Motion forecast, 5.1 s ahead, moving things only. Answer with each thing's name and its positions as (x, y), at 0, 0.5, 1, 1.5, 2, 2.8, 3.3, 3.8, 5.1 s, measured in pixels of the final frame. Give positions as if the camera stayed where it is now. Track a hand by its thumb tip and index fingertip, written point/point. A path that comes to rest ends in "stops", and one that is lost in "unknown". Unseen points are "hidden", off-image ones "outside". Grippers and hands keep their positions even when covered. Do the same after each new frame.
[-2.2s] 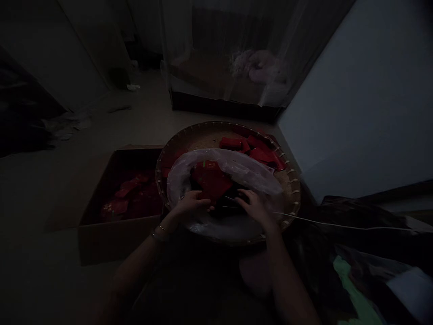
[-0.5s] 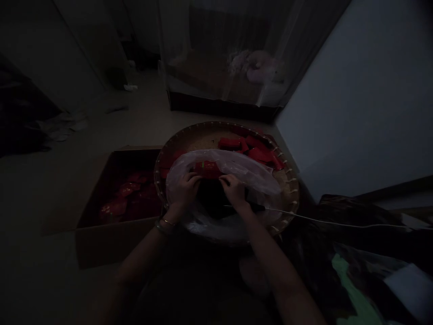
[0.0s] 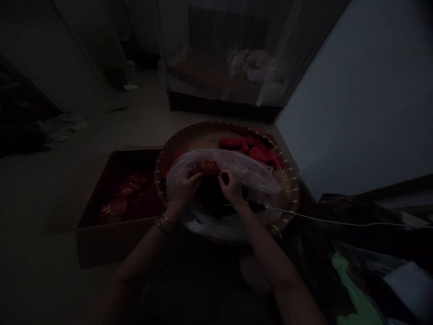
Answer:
red foil pouch: (210, 181) (209, 184) (211, 189) (213, 184) (213, 190) (213, 190) (212, 189) (200, 184) (199, 183)
left hand: (202, 179)/(202, 175) (202, 183)/(202, 182) (206, 188)/(205, 188) (204, 187)/(204, 184) (207, 189)/(206, 177) (214, 199)/(215, 184) (212, 195)/(210, 182) (205, 187)/(198, 175) (204, 188)/(197, 175)
right hand: (221, 177)/(219, 174) (220, 177)/(216, 169) (222, 182)/(217, 174) (222, 184)/(222, 184) (223, 186)/(214, 192) (238, 210)/(235, 196) (240, 200)/(237, 190) (214, 209)/(205, 197) (213, 206)/(206, 204)

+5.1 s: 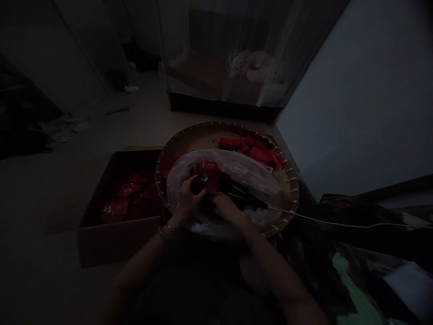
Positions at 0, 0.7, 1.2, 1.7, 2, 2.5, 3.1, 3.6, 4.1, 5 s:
red foil pouch: (199, 183) (208, 186) (212, 191) (211, 191) (211, 190) (212, 191) (213, 192) (219, 195) (223, 198) (217, 189)
left hand: (204, 187)/(197, 175) (210, 194)/(208, 180) (213, 198)/(214, 185) (213, 198)/(213, 184) (213, 198)/(212, 183) (213, 199)/(212, 184) (213, 199)/(213, 184) (216, 201)/(216, 196) (219, 211)/(219, 208) (220, 209)/(219, 208)
right hand: (213, 206)/(206, 204) (227, 196)/(226, 187) (225, 191)/(217, 187) (221, 192)/(212, 182) (219, 195)/(218, 174) (218, 190)/(216, 175) (219, 186)/(219, 176) (223, 185)/(222, 180) (223, 185)/(226, 193) (247, 198)/(247, 187)

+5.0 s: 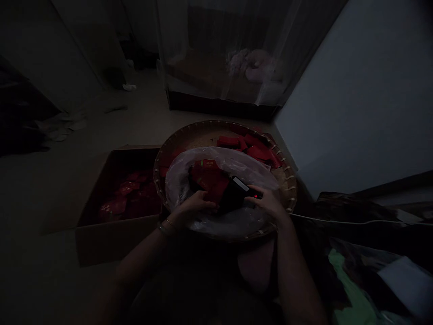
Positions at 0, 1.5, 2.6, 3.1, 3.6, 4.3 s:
red foil pouch: (216, 188) (224, 199) (218, 189) (222, 197) hidden hidden
red foil pouch: hidden hidden hidden (206, 176) (207, 179) (212, 184)
black corded heat sealer: (245, 189) (242, 189) (241, 196) stops
left hand: (219, 207)/(218, 206) (221, 214)/(221, 212) (219, 206)/(218, 203) (220, 211)/(220, 207) (194, 177)/(195, 174) (208, 190)/(210, 186)
right hand: (245, 197)/(246, 186) (239, 195)/(238, 187) (239, 188)/(235, 184) (231, 181)/(227, 184) (211, 189)/(212, 185) (220, 183)/(219, 173)

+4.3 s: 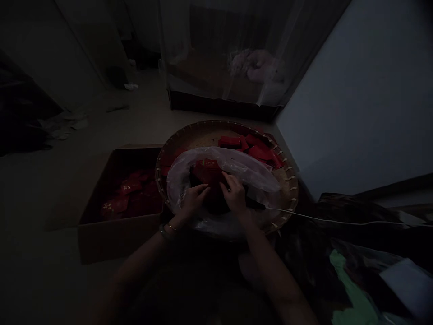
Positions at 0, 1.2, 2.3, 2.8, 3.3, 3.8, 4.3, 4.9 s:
red foil pouch: (213, 183) (219, 189) (204, 182) (204, 181) (199, 181) (198, 180) (199, 181) (208, 185)
left hand: (209, 189)/(211, 185) (207, 183)/(209, 183) (207, 189)/(203, 176) (206, 188)/(202, 175) (204, 185)/(198, 173) (202, 184)/(197, 173) (203, 184)/(197, 173) (210, 192)/(209, 178)
right hand: (222, 182)/(220, 172) (221, 195)/(218, 188) (231, 202)/(222, 189) (215, 204)/(213, 192) (204, 205)/(199, 191) (208, 206)/(201, 196) (213, 204)/(206, 202) (230, 190)/(229, 186)

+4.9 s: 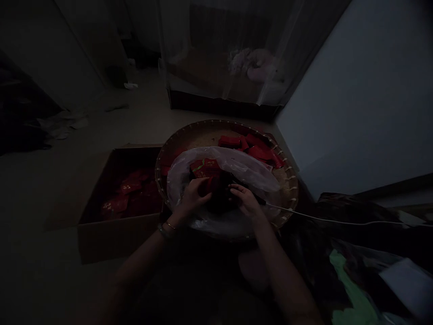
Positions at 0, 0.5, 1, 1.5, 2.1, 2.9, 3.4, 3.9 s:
right hand: (230, 190)/(229, 186) (223, 188)/(220, 182) (223, 187)/(216, 180) (227, 193)/(220, 188) (219, 203)/(215, 193) (220, 183)/(215, 177) (217, 188)/(214, 187) (221, 187)/(220, 183)

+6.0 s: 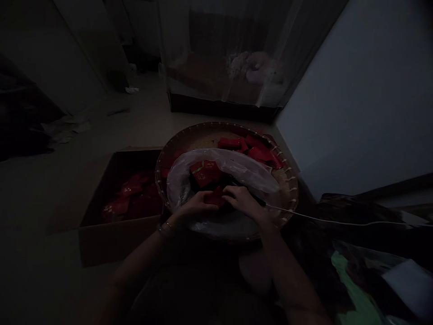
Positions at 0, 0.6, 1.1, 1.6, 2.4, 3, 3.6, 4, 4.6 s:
red foil pouch: (215, 197) (214, 195) (217, 196) (217, 188) (223, 198) stops
black corded heat sealer: (246, 197) (246, 197) (246, 197) (245, 193) (244, 189) stops
left hand: (219, 208)/(222, 199) (218, 206)/(217, 199) (216, 212)/(215, 205) (218, 203)/(217, 199) (222, 211)/(224, 207) stops
right hand: (224, 197)/(219, 196) (229, 188)/(228, 183) (222, 184)/(225, 191) unknown

